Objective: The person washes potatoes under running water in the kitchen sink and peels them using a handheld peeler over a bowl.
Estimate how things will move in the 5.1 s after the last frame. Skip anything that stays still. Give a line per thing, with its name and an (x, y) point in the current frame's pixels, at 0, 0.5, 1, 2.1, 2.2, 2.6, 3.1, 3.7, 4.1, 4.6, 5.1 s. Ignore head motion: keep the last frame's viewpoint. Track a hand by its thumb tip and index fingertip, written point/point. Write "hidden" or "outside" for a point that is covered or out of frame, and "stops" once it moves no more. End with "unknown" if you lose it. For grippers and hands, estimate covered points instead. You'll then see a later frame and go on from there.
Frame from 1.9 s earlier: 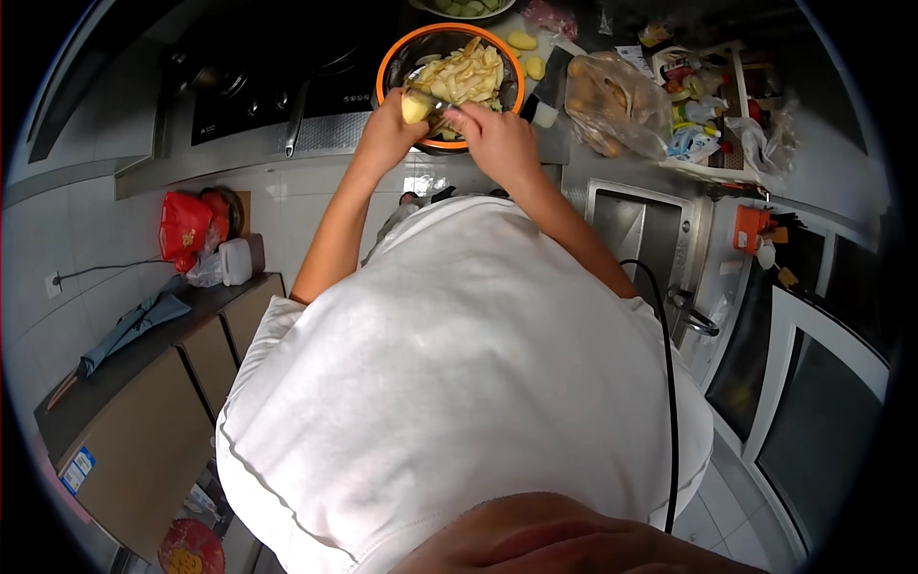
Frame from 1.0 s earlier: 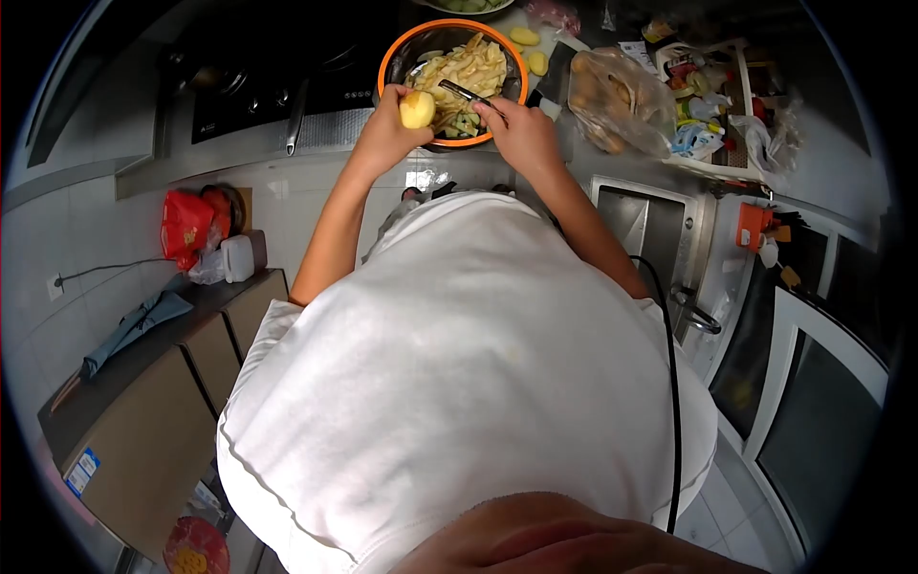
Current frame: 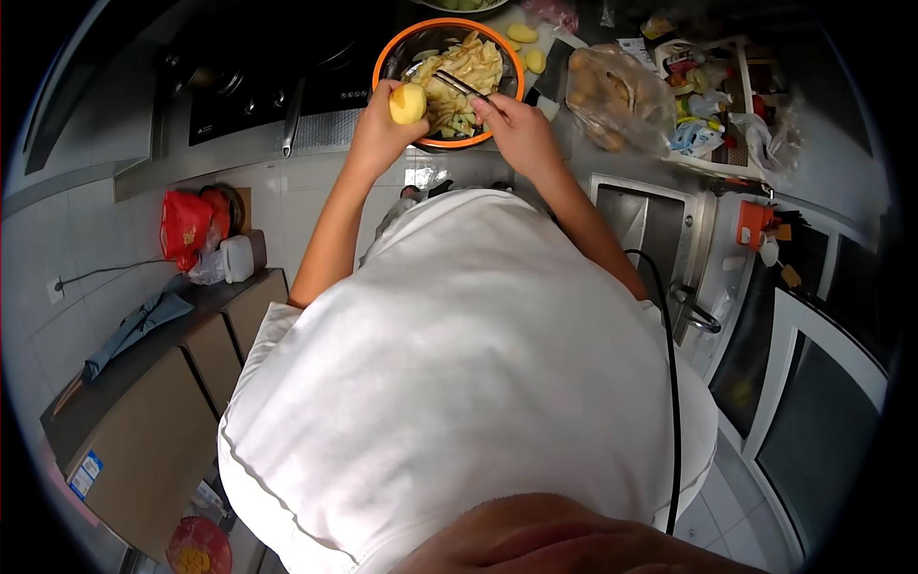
small oblong potato: (407, 103) (424, 109) (423, 113) (413, 116) (411, 118) (412, 115) (412, 111) (411, 111) (411, 108) (414, 120) (425, 100)
metal handheld peeler: (463, 88) (482, 88) (460, 96) (439, 108) (474, 93) (431, 114) (432, 115) (437, 104) (447, 98) (481, 86) (575, 83)
left hand: (427, 118)/(404, 89) (441, 128)/(419, 99) (444, 128)/(431, 110) (428, 132)/(405, 106) (428, 132)/(406, 104) (431, 129)/(411, 102) (430, 129)/(411, 101) (428, 129)/(407, 102) (432, 129)/(414, 103) (443, 151)/(435, 114) (425, 82)/(455, 76)
right hand: (473, 106)/(482, 120) (488, 101)/(506, 113) (467, 110)/(487, 122) (456, 121)/(476, 131) (475, 109)/(492, 120) (450, 127)/(469, 136) (453, 125)/(469, 134) (454, 119)/(472, 127) (461, 114)/(470, 126) (487, 104)/(487, 118) (560, 101)/(547, 104)

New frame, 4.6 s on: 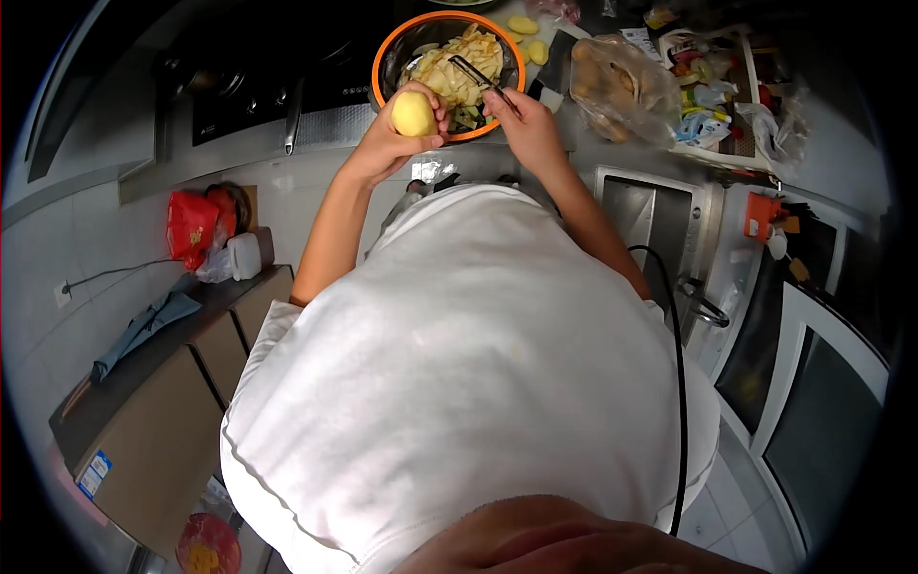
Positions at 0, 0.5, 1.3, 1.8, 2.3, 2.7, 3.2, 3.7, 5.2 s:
small oblong potato: (413, 115) (421, 95) (484, 27) stops
large oval potato: hidden hidden hidden hidden hidden hidden (627, 104) (628, 102) (647, 292)
metal handheld peeler: (480, 79) (577, 73) (537, 27) (530, 20) (503, 39) (668, 86) (645, 137) (649, 142) (678, 301)
left hand: (443, 145)/(434, 108) (422, 76)/(453, 69) (512, 33)/(501, 13) (494, 34)/(482, 28) (469, 2)/outside (517, 37)/(524, 35) (629, 100)/(632, 92) (617, 108)/(631, 86) (658, 299)/(656, 291)
right hand: (487, 97)/(488, 111) (562, 92)/(549, 96) (535, 38)/(542, 38) (536, 35)/(542, 35) (509, 43)/(506, 45) (658, 91)/(659, 93) (646, 146)/(641, 149) (649, 151)/(641, 146) (675, 297)/(675, 292)

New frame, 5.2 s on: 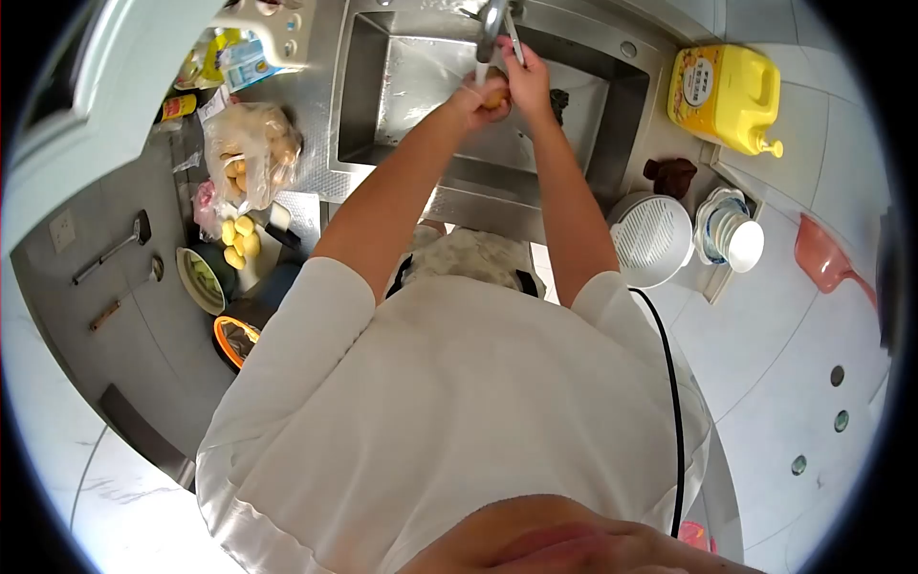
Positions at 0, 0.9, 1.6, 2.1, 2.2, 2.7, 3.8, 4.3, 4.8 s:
large oval potato: (493, 98) (489, 82) (486, 87) (500, 84) (499, 84) (485, 81) (470, 113) (454, 130) (439, 146)
metal handheld peeler: (514, 37) (515, 86) (510, 89) (529, 86) (529, 87) (514, 82) hidden (516, 91) (518, 135)
left hand: (506, 77)/(500, 74) (484, 60)/(494, 68) (475, 58)/(494, 71) (491, 60)/(510, 64) (490, 60)/(508, 64) (465, 62)/(491, 60) (483, 92)/(477, 95) (473, 113)/(454, 85) (465, 130)/(453, 113)
right hand: (502, 49)/(497, 42) (484, 93)/(499, 80) (477, 101)/(499, 80) (492, 95)/(513, 75) (491, 95)/(512, 75) (485, 90)/(502, 77) (477, 16)/(475, 16) (508, 115)/(512, 111) (524, 142)/(523, 135)

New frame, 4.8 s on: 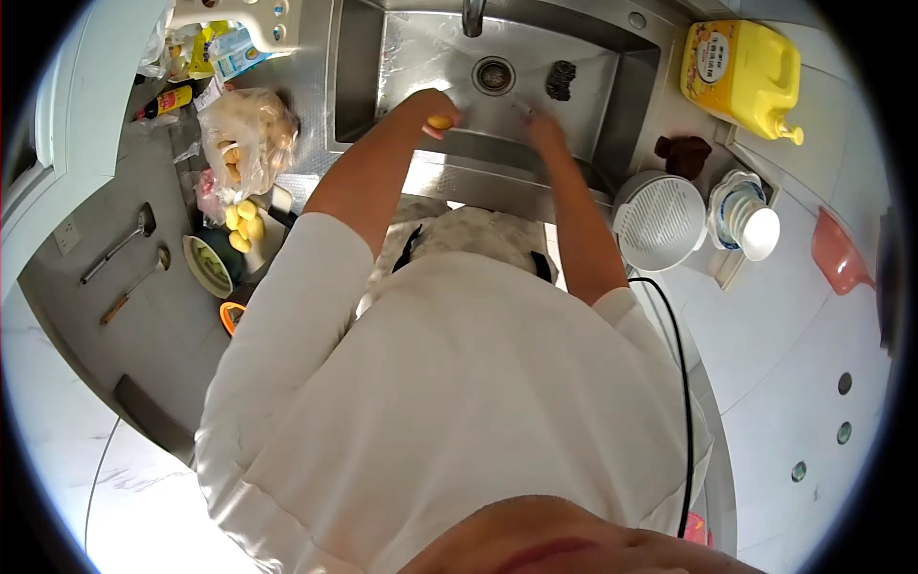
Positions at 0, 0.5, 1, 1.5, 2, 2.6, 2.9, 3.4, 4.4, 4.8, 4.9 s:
large oval potato: (439, 122) (436, 91) (240, 355) (267, 377) (272, 369) (273, 368) (270, 370) (268, 366) stops
metal handheld peeler: (522, 109) (520, 91) (250, 292) (266, 382) (255, 371) (263, 377) (247, 367) (243, 358) (241, 343) (258, 375) (257, 370)
left hand: (465, 106)/(453, 88) (454, 105)/(440, 81) (242, 355)/(233, 340) (272, 378)/(264, 366) (279, 370)/(266, 362) (283, 368)/(269, 362) (277, 367)/(262, 364) (275, 364)/(261, 360) stops
right hand: (529, 116)/(528, 109) (512, 110)/(510, 98) (266, 297)/(261, 292) (268, 381)/(265, 372) (257, 374)/(258, 361) (258, 375)/(259, 363) (251, 370)/(251, 356) (244, 361)/(246, 347) (245, 348)/(246, 333) (260, 377)/(260, 362) (256, 370)/(257, 355)

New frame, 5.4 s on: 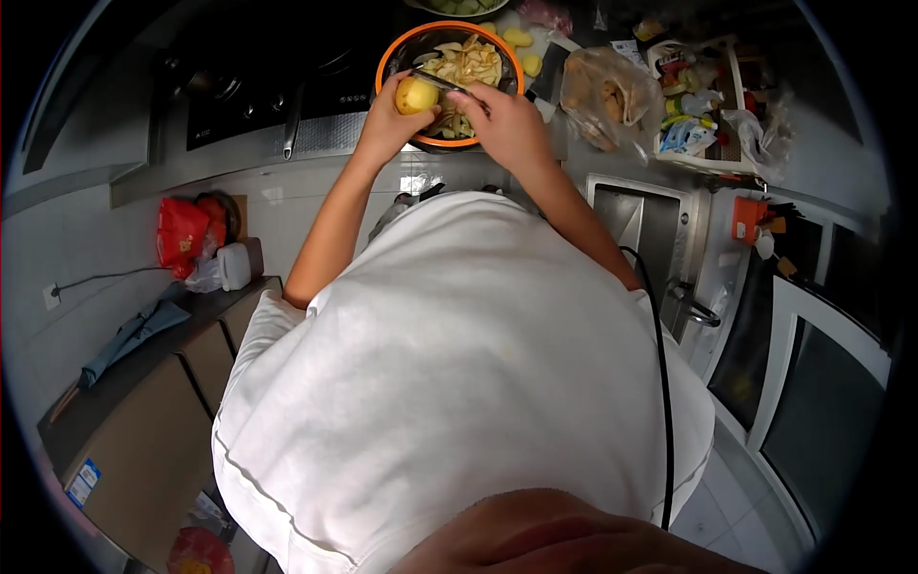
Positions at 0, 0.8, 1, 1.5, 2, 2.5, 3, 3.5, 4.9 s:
metal handheld peeler: (445, 82) (461, 77) (477, 77) (451, 77) (467, 78) (476, 74) (430, 99) (431, 96) (480, 78)
right hand: (456, 99)/(469, 105) (467, 94)/(481, 102) (482, 92)/(496, 106) (463, 97)/(473, 110) (474, 95)/(493, 105) (483, 87)/(503, 103) (450, 106)/(470, 111) (452, 106)/(471, 113) (486, 94)/(502, 109)

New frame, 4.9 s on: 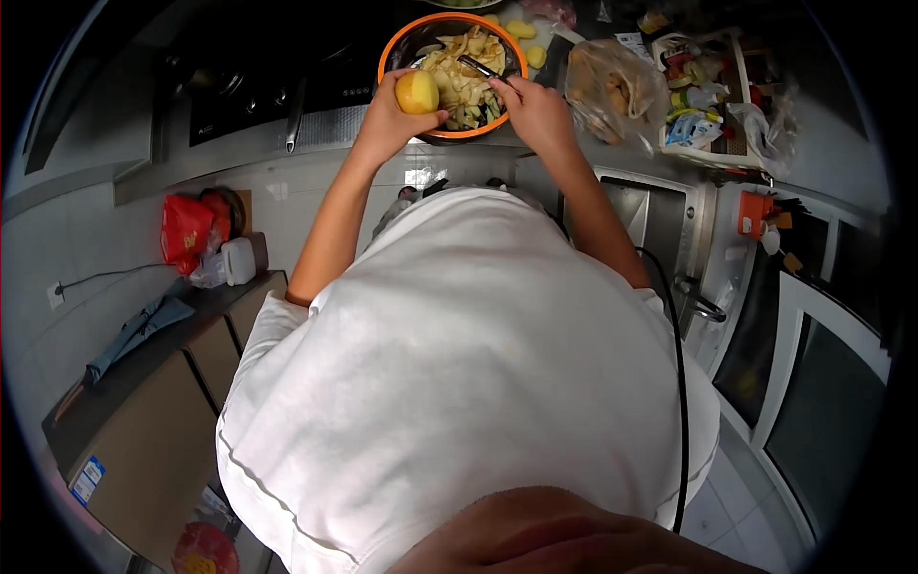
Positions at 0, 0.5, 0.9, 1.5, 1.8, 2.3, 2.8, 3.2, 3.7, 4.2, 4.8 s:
large oval potato: (417, 93) (423, 99) (416, 92) (419, 90) (421, 92) (416, 91) (408, 97) (411, 102) (412, 103) (444, 94) (423, 91)
metal handheld peeler: (483, 69) (489, 75) (433, 98) (431, 99) (476, 68) (477, 66) (468, 70) (472, 71) (483, 70) (469, 38) (443, 83)
left hand: (442, 115)/(416, 77) (440, 120)/(426, 80) (436, 113)/(431, 86) (439, 110)/(419, 78) (441, 113)/(423, 77) (442, 114)/(412, 82) (430, 119)/(415, 83) (432, 126)/(417, 91) (439, 119)/(407, 80) (452, 118)/(433, 51) (443, 103)/(433, 75)
right hand: (489, 85)/(506, 101) (485, 84)/(503, 96) (454, 111)/(463, 113) (454, 106)/(460, 106) (484, 84)/(497, 99) (487, 80)/(499, 94) (481, 83)/(489, 98) (483, 88)/(491, 102) (493, 86)/(497, 100) (451, 79)/(451, 72) (466, 95)/(468, 95)

